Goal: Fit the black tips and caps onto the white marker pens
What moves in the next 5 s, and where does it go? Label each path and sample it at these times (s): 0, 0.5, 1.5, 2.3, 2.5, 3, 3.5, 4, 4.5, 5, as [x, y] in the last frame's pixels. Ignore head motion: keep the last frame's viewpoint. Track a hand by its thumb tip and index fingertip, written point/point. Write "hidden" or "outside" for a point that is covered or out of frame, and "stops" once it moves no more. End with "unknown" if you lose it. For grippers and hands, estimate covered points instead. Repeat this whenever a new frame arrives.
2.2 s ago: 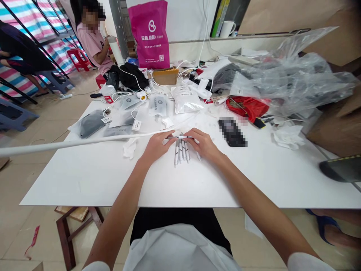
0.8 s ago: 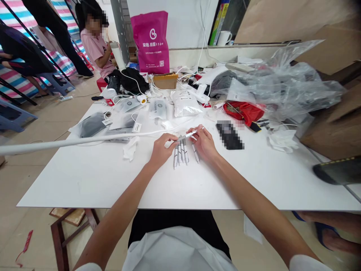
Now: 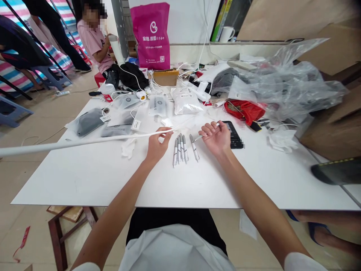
white pen with grey grip: [206, 133] [209, 132] [198, 144] stops
white pen with grey grip: [175, 153] [175, 153] [175, 151] [182, 150] [188, 144] [185, 134] [184, 137] stops
left hand: [172, 131]/[174, 132] [177, 137]/[175, 136] [175, 148]/[175, 143] [182, 144]/[180, 145] [181, 141]/[179, 141] [175, 135]/[174, 133] [176, 133]/[175, 132] [178, 132]/[175, 136] [178, 133]/[170, 133] [175, 131]/[172, 133]
right hand: [223, 115]/[217, 130] [226, 116]/[222, 129] [223, 154]/[232, 139] [224, 150]/[233, 140] [221, 148]/[233, 133] [222, 147]/[234, 135] [223, 147]/[234, 136] [184, 153]/[184, 141] [185, 143]/[183, 141] [185, 143]/[183, 142]

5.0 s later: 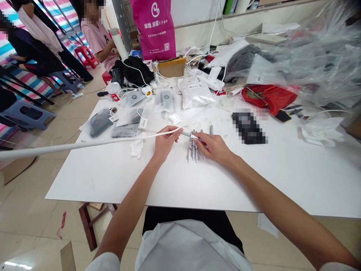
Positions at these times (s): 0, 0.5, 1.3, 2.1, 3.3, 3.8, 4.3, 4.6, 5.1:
white pen with grey grip: [194, 137] [194, 136] [197, 133] [198, 134] [193, 137] [194, 133] [195, 133] [196, 131] [200, 128]
left hand: [184, 129]/[181, 131] [184, 128]/[179, 136] [174, 121]/[170, 128] [184, 129]/[173, 132] [190, 139]/[187, 138] [180, 133]/[183, 130] [181, 133]/[182, 130] [179, 132]/[180, 129] [175, 130]/[176, 128]
right hand: [195, 140]/[193, 139] [195, 139]/[195, 137] [200, 134]/[197, 132] [199, 135]/[196, 133] [196, 138]/[193, 138] [197, 136]/[193, 134] [198, 135]/[192, 132] [199, 133]/[196, 132] [201, 130]/[198, 130]

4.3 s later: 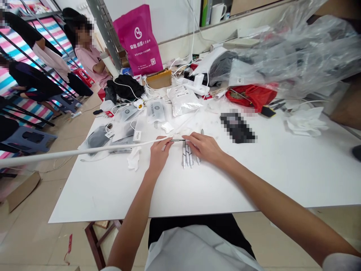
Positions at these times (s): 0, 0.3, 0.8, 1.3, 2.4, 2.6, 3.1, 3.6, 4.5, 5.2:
left hand: [173, 142]/[174, 138] [171, 141]/[172, 138] [167, 140]/[168, 137] [169, 141]/[170, 138] [177, 145]/[178, 141] [181, 147]/[182, 144] [182, 147]/[183, 145] [178, 146]/[184, 143] [177, 145]/[181, 139] [180, 147]/[180, 142]

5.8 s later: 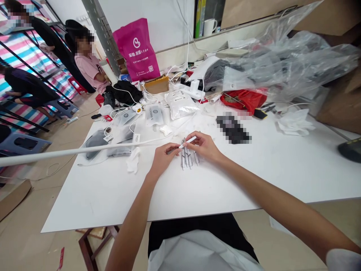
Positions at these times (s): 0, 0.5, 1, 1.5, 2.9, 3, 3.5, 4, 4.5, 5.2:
white pen with grey grip: [184, 145] [185, 146] [186, 146] [185, 145] [187, 141] [189, 139] [193, 137] [195, 135] [207, 136] [213, 136]
left hand: [182, 149]/[181, 148] [184, 151]/[184, 149] [187, 153]/[185, 147] [186, 152]/[183, 148] [183, 148]/[179, 146] [179, 145]/[178, 147] [183, 149]/[182, 152] [182, 147]/[182, 152] [182, 146]/[182, 146] [178, 143]/[179, 147]
right hand: [183, 146]/[187, 142] [181, 149]/[187, 146] [182, 146]/[190, 147] [185, 144]/[186, 140] [191, 134]/[194, 134] [192, 132]/[195, 133] [196, 129]/[197, 131] [197, 129]/[199, 132] [211, 115]/[210, 126] [218, 116]/[220, 127]

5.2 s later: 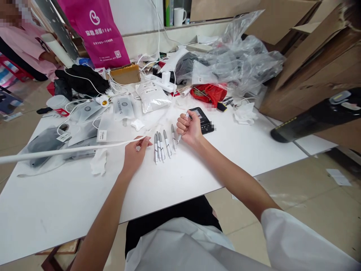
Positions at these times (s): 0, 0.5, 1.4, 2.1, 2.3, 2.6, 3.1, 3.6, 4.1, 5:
white pen with grey grip: [173, 138] [173, 138] [165, 142] [167, 144] [168, 145] [168, 144] [165, 144] [169, 145] [169, 143] [172, 142]
white pen with grey grip: [183, 129] [185, 119] [175, 138] [174, 140] [173, 143] [174, 142] [173, 143] [173, 143] [173, 141] [173, 140]
white pen with grey grip: [156, 149] [156, 149] [161, 148] [162, 150] [160, 151] [158, 151] [161, 152] stops
white pen with grey grip: [159, 146] [159, 146] [161, 147] [163, 148] [162, 149] [161, 149] [162, 150] [162, 151] [163, 150] [165, 150]
left hand: [149, 138]/[151, 142] [150, 141]/[152, 142] [164, 149]/[164, 144] [165, 151]/[165, 144] [165, 152]/[165, 144] [172, 170]/[170, 143] [173, 165]/[171, 148] [174, 173]/[171, 150] [172, 165]/[171, 151] [161, 150]/[162, 142]
right hand: [186, 109]/[189, 120] [194, 96]/[191, 112] [177, 147]/[172, 142] [178, 151]/[173, 146] [176, 159]/[172, 146] [174, 166]/[167, 143] [174, 160]/[165, 145] [173, 161]/[166, 144] [173, 159]/[167, 139] [175, 141]/[173, 130]

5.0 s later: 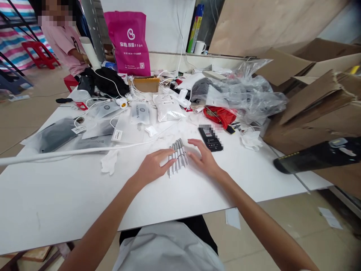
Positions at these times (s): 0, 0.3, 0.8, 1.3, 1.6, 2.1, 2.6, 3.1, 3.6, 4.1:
white pen with grey grip: [170, 162] [170, 162] [170, 162] [170, 162] [171, 161] [164, 160] [164, 149] [167, 145] [170, 151] [166, 153]
left hand: [175, 158]/[176, 151] [165, 152]/[161, 158] [167, 158]/[164, 161] [169, 162]/[169, 162] [171, 165]/[171, 159] [165, 162]/[166, 159] [160, 151]/[163, 149] [166, 151]/[162, 151] [160, 146]/[159, 137] [164, 150]/[159, 144]
right hand: [188, 153]/[187, 142] [187, 128]/[189, 132] [183, 137]/[187, 140] [181, 141]/[181, 140] [180, 142]/[180, 141] [184, 138]/[184, 140] [184, 139]/[184, 140] [167, 149]/[163, 142] [170, 151]/[168, 151] [168, 154]/[167, 154]

